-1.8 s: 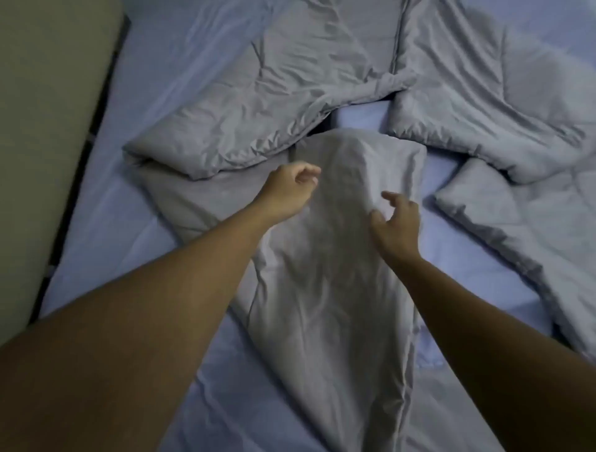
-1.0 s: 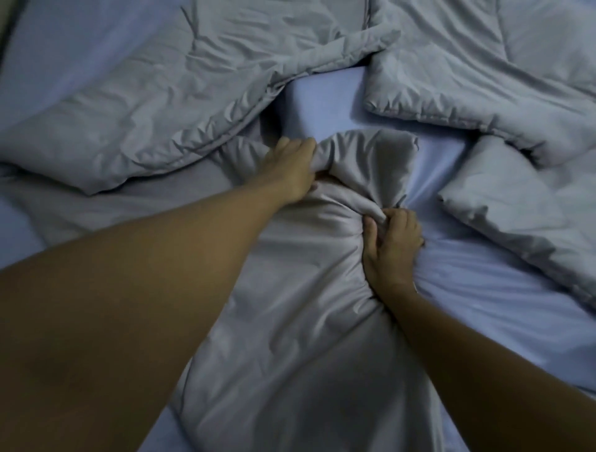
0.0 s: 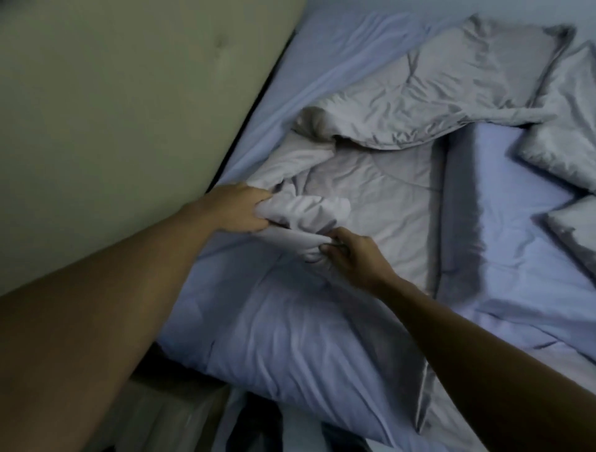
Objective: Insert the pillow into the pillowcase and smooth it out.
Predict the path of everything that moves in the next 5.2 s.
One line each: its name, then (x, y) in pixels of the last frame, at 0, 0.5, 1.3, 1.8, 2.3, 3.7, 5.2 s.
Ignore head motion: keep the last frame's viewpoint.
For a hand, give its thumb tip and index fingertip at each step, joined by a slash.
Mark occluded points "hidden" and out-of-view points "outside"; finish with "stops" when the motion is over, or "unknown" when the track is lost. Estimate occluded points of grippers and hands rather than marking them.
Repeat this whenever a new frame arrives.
grey quilted comforter: (382, 186) (309, 225) (294, 255) (298, 253) (578, 246) stops
left hand: (270, 227)/(271, 216) (166, 275)/(178, 263) (204, 310)/(200, 284) (207, 274)/(200, 250) (227, 279)/(226, 258) outside outside
right hand: (325, 246)/(327, 243) (205, 318)/(202, 304) (231, 341)/(241, 305) (264, 321)/(273, 292) (269, 317)/(271, 295) outside outside

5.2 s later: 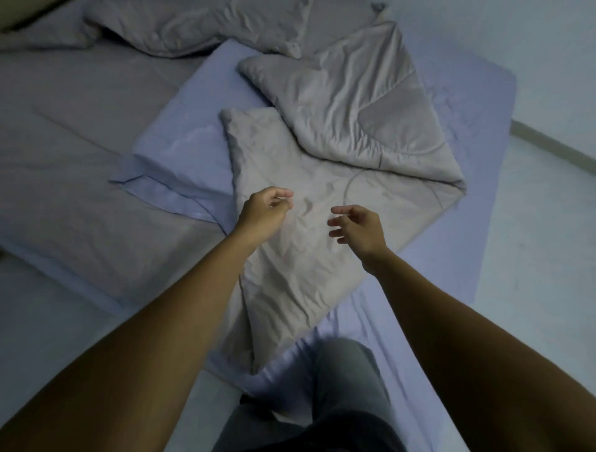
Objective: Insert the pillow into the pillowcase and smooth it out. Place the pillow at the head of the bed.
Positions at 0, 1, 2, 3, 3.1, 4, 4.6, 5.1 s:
grey quilted comforter: (270, 149) (282, 194) (303, 203) (395, 279) (397, 287) (405, 295) (211, 165) (211, 165)
left hand: (288, 202)/(296, 197) (264, 175)/(259, 173) (361, 273)/(342, 257) (516, 446)/(488, 412) outside/(499, 423) (521, 445)/(500, 425) outside outside
right hand: (343, 223)/(332, 215) (277, 159)/(274, 120) (376, 282)/(370, 256) (534, 423)/(511, 396) (535, 438)/(516, 411) (549, 418)/(524, 405) outside outside

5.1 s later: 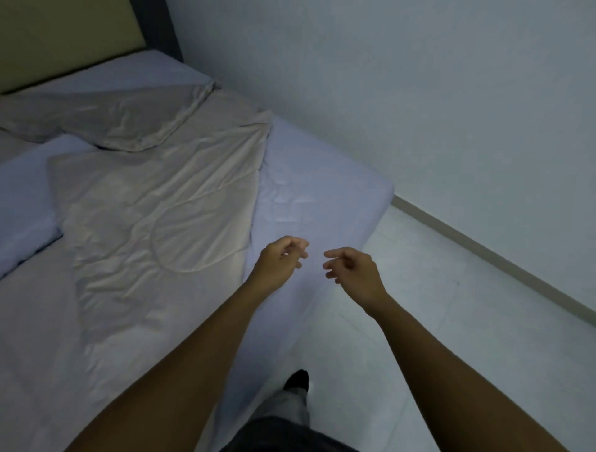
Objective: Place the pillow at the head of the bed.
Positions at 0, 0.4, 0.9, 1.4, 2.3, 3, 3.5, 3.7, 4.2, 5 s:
grey quilted comforter: (121, 224) (121, 224) (121, 224) (121, 224) (121, 224) (149, 173) (163, 172) (165, 159) (189, 140) (258, 143)
left hand: (302, 244)/(308, 247) (359, 163)/(363, 166) (381, 104)/(383, 105) (350, 63)/(351, 64) (210, 92)/(208, 96) (148, 178)/(123, 183) (162, 177)/(157, 179) (177, 158)/(152, 168) (224, 147)/(217, 163) (323, 156)/(315, 163)
right hand: (340, 263)/(326, 257) (385, 181)/(376, 177) (404, 104)/(399, 100) (371, 67)/(365, 62) (225, 96)/(221, 96) (180, 160)/(172, 153) (183, 161)/(182, 159) (196, 156)/(195, 147) (252, 136)/(250, 132) (347, 146)/(342, 146)

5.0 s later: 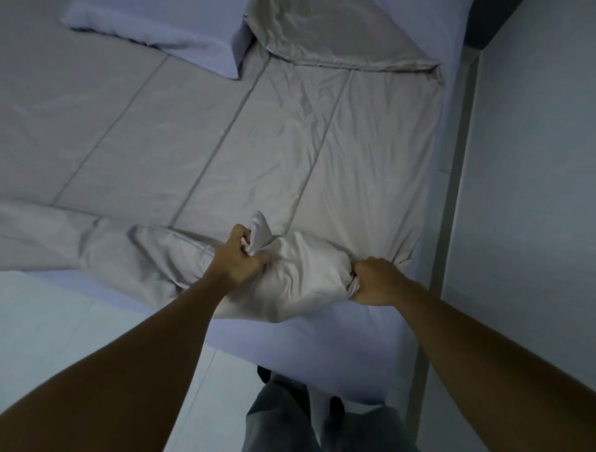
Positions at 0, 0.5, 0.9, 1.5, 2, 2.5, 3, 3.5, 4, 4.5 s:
grey quilted comforter: (214, 140) (274, 249) (282, 262) (239, 114) stops
left hand: (269, 254)/(250, 245) (344, 401)/(320, 375) (353, 412)/(345, 416) (429, 336)/(424, 335) (591, 195)/(575, 194) outside outside outside outside outside
right hand: (341, 293)/(351, 284) (409, 360)/(401, 356) (400, 389)/(389, 378) (466, 343)/(446, 325) (592, 214)/(570, 206) outside outside outside outside outside

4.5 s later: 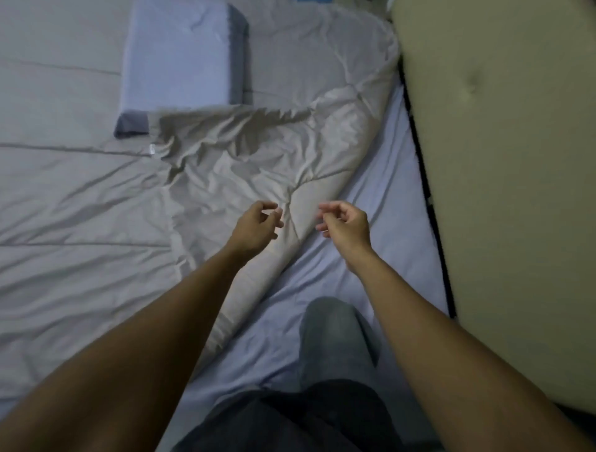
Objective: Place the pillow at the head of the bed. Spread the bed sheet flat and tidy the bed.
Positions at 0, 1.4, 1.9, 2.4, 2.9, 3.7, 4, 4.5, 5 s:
grey quilted comforter: (158, 177) (208, 205) (185, 196) (240, 203) (310, 224) (390, 240) (400, 242) (414, 269) (416, 260)
left hand: (278, 207)/(277, 206) (213, 197)/(185, 193) (247, 228)/(233, 211) (358, 287)/(331, 258) (429, 311)/(399, 291) (445, 344)/(449, 340) (446, 320)/(454, 315) (445, 343)/(456, 324) (444, 295)/(448, 292)
right hand: (330, 216)/(319, 210) (234, 167)/(238, 150) (275, 212)/(280, 197) (384, 279)/(391, 267) (454, 311)/(435, 291) (482, 346)/(472, 332) (464, 363)/(473, 362) (455, 383)/(458, 382) (461, 367)/(468, 374)

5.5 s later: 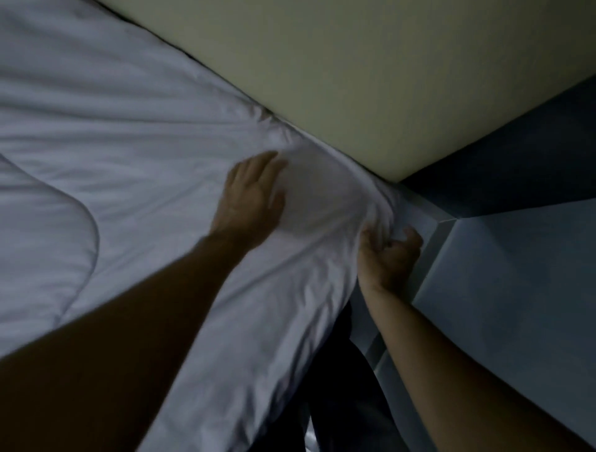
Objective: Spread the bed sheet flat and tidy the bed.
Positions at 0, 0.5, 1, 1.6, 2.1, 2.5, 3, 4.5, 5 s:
grey quilted comforter: (149, 205) (119, 280) (25, 302) (38, 269) (38, 269) (38, 269) (38, 269) (38, 269) outside
left hand: (282, 193)/(280, 167) (287, 363)/(287, 358) (268, 361)/(266, 348) outside unknown
right hand: (369, 227)/(402, 227) (373, 240)/(390, 238) (347, 262)/(358, 225) outside/(83, 429) outside unknown

